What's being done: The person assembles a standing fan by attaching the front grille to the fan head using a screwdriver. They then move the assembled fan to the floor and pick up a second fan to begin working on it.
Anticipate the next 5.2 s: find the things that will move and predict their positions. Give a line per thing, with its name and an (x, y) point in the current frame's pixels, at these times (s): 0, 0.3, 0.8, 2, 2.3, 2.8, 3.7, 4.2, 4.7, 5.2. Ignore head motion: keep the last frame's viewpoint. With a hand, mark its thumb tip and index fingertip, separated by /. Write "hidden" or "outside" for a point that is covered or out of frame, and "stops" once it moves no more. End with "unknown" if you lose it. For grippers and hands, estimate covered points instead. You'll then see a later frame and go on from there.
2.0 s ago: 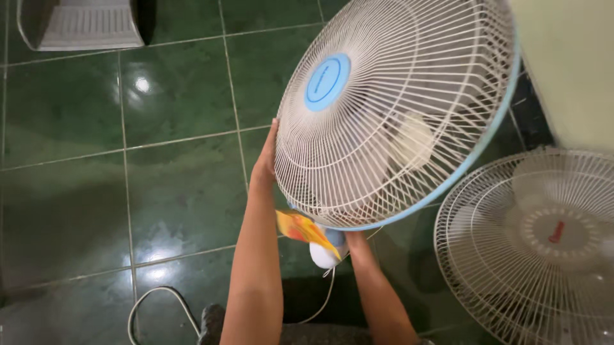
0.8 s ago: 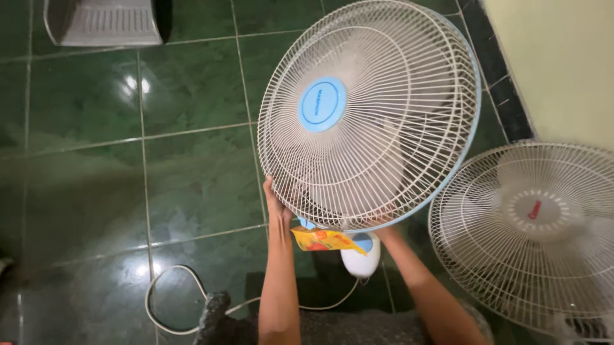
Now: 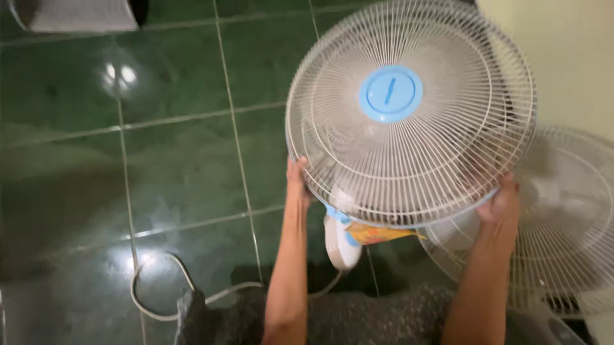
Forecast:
white wall fan with blue hub and rim: (408, 117) (404, 113) (378, 106) (212, 199) outside hidden hidden hidden hidden hidden
left hand: (305, 158)/(300, 144) (297, 156)/(293, 139) (261, 157)/(257, 134) outside/(16, 318) outside unknown
right hand: (509, 169)/(492, 150) (500, 181)/(484, 157) (465, 179)/(459, 151) (364, 228)/(346, 208) (136, 280)/(92, 267) outside unknown

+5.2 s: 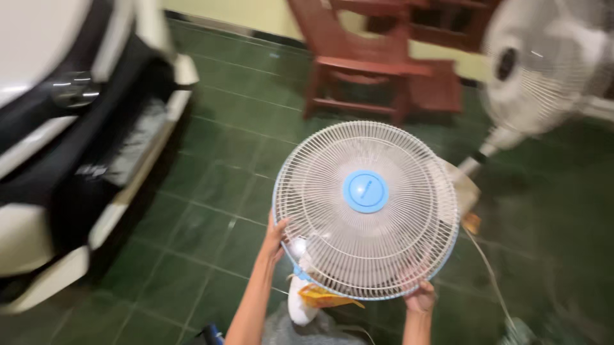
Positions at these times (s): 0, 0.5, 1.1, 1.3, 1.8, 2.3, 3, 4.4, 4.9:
white wall fan with blue hub and rim: (366, 211) (407, 226) (421, 244) (424, 242) (422, 246) (444, 252) (491, 274) (520, 279) (480, 275)
black-handled screwdriver: hidden hidden (562, 294) (562, 294) (562, 294) (562, 294) (562, 294) (570, 328) (550, 315)
left hand: (288, 220)/(282, 201) (334, 213)/(332, 198) (368, 229)/(367, 219) (370, 231)/(369, 222) (375, 236)/(374, 230) (403, 240)/(401, 232) (527, 299)/(525, 281) (514, 297)/(508, 277) (518, 292)/(512, 272)
right hand: (420, 283)/(418, 255) (444, 308)/(457, 281) (452, 306)/(454, 292) (457, 297)/(461, 286) (461, 303)/(457, 293) (475, 314)/(471, 303) (515, 335)/(538, 326) (563, 328)/(572, 329) (540, 315)/(542, 314)

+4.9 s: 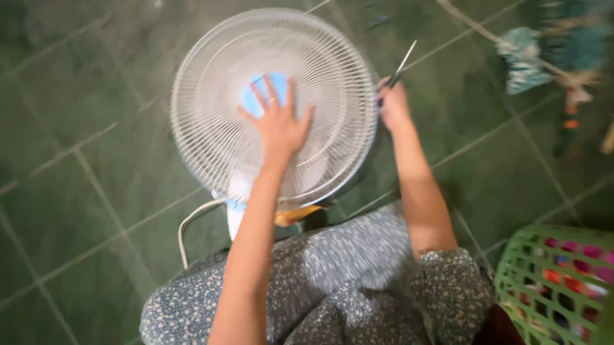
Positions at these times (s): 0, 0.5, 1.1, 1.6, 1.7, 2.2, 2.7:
white wall fan with blue hub and rim: (273, 110) (263, 116) (241, 131) (271, 128) (275, 128) (256, 132) (200, 99)
black-handled screwdriver: (397, 73) (390, 74) (325, 106) (330, 155) (353, 154) (276, 177) hidden
left hand: (313, 108)/(288, 79) (250, 130)/(222, 105) (207, 207)/(228, 206) (215, 188)/(237, 177) (221, 186)/(239, 175) (184, 179)/(197, 167) (204, 163)/(192, 151)
right hand: (382, 90)/(383, 86) (373, 80)/(361, 82) (296, 152)/(295, 133) (308, 185)/(309, 178) (323, 179)/(325, 173) (255, 201)/(263, 193) (182, 232)/(200, 188)

